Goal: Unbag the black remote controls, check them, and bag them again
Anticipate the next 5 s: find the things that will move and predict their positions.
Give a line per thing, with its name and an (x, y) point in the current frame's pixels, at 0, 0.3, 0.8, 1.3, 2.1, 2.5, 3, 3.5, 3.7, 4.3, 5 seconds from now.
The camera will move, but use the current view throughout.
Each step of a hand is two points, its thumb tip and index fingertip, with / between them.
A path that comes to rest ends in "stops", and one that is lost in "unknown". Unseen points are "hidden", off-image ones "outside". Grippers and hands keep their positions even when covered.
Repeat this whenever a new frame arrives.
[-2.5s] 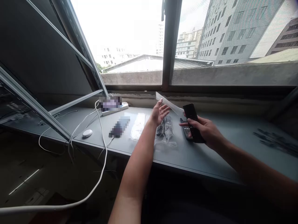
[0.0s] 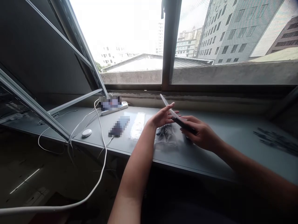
black remote control: (184, 126) (185, 126) (186, 125) (187, 123) (194, 122) (194, 121) (193, 119) stops
clear plastic bag: (169, 107) (168, 108) (156, 102) (139, 121) (138, 125) stops
left hand: (174, 103)/(177, 106) (171, 108)/(174, 108) (160, 101)/(156, 98) (142, 116)/(136, 106) (188, 106)/(186, 107) (163, 104)/(163, 111) (165, 108)/(164, 114) (167, 110)/(167, 116) (167, 111)/(167, 116) stops
right hand: (182, 129)/(174, 120) (181, 130)/(175, 123) (182, 128)/(177, 124) (185, 128)/(182, 128) (193, 113)/(184, 117) (192, 116)/(186, 116) (193, 115)/(185, 115) (193, 115)/(185, 114) (193, 114)/(187, 114) (192, 115)/(185, 115) (192, 115)/(184, 114)

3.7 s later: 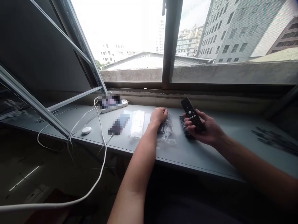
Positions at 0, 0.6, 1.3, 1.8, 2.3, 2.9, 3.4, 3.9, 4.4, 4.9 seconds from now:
black remote control: (192, 115) (193, 118) (193, 116) (188, 120) (190, 121) (186, 117) (182, 119) (184, 124) (182, 118) (181, 119)
right hand: (193, 112)/(187, 113) (191, 113)/(184, 114) (192, 113)/(183, 112) (191, 113)/(182, 114) (189, 115)/(183, 114) (186, 120)/(185, 115) (182, 125)/(180, 119) (182, 125)/(183, 121) (182, 122)/(182, 112) (181, 123)/(180, 116)

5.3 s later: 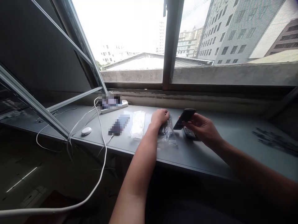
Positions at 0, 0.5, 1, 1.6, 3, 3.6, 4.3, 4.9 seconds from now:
black remote control: (184, 119) (176, 119) (175, 125) (176, 122) stops
black remote control: (169, 128) (169, 128) (169, 128) (169, 128) (172, 127) (178, 124) (174, 113) (176, 115)
clear plastic bag: (170, 131) (170, 131) (170, 131) (170, 131) (173, 128) (179, 125) (175, 114) (178, 117)
left hand: (169, 113)/(169, 115) (165, 112)/(165, 113) (169, 116)/(166, 114) (167, 116)/(166, 114) (167, 115)/(166, 114) (167, 113)/(168, 115) (171, 100)/(167, 108) (171, 103)/(171, 102)
right hand: (183, 123)/(182, 116) (176, 119)/(172, 117) (174, 124)/(171, 124) (177, 127)/(173, 123) (179, 130)/(172, 130) (185, 122)/(179, 123) (184, 124)/(178, 124) (188, 111)/(180, 115)

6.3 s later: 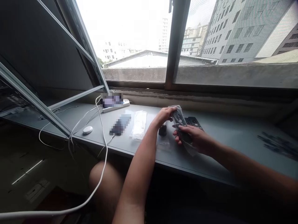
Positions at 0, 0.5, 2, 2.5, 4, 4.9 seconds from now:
black remote control: (183, 126) (184, 127) (187, 129) (187, 129) (186, 129) (194, 123)
clear plastic bag: (183, 129) (184, 130) (184, 125) (181, 121) (175, 115) (166, 106)
left hand: (179, 107)/(180, 111) (179, 107)/(179, 113) (181, 106)/(177, 119) (180, 107)/(177, 119) (181, 109)/(179, 118) (161, 99)/(167, 101)
right hand: (178, 127)/(177, 128) (179, 127)/(177, 127) (181, 125)/(178, 128) (181, 125)/(178, 128) (180, 124)/(178, 128) (188, 115)/(183, 116)

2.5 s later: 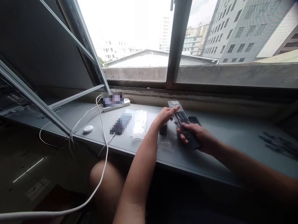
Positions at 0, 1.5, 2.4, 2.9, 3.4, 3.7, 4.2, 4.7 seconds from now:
black remote control: (188, 129) (187, 129) (195, 123) (197, 121) (195, 123) (195, 122) (196, 123) (198, 123)
clear plastic bag: (182, 121) (176, 114) (167, 105) (171, 107) (169, 106) (167, 105) (169, 103) (164, 106)
left hand: (181, 106)/(178, 118) (182, 108)/(180, 117) (162, 98)/(168, 100) (168, 100)/(172, 100) unknown
right hand: (181, 124)/(179, 127) (181, 124)/(179, 128) (189, 114)/(184, 116) (193, 112)/(187, 113) (191, 114)/(182, 112) (191, 115)/(182, 115) (191, 115)/(185, 113) (192, 115)/(186, 117)

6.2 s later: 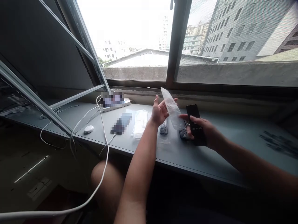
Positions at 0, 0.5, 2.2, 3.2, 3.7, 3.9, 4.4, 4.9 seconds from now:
black remote control: (196, 125) (197, 124) (195, 127) (195, 128) (193, 120) (193, 122) (190, 121) (190, 122)
clear plastic bag: (172, 110) (170, 110) (163, 115) (142, 127) (141, 125) stops
left hand: (162, 94)/(173, 97) (170, 108)/(172, 99) (162, 106)/(152, 99) (146, 104)/(140, 99) (190, 105)/(190, 104) (169, 99)/(172, 105) (171, 108)/(172, 113) (172, 109)/(172, 114)

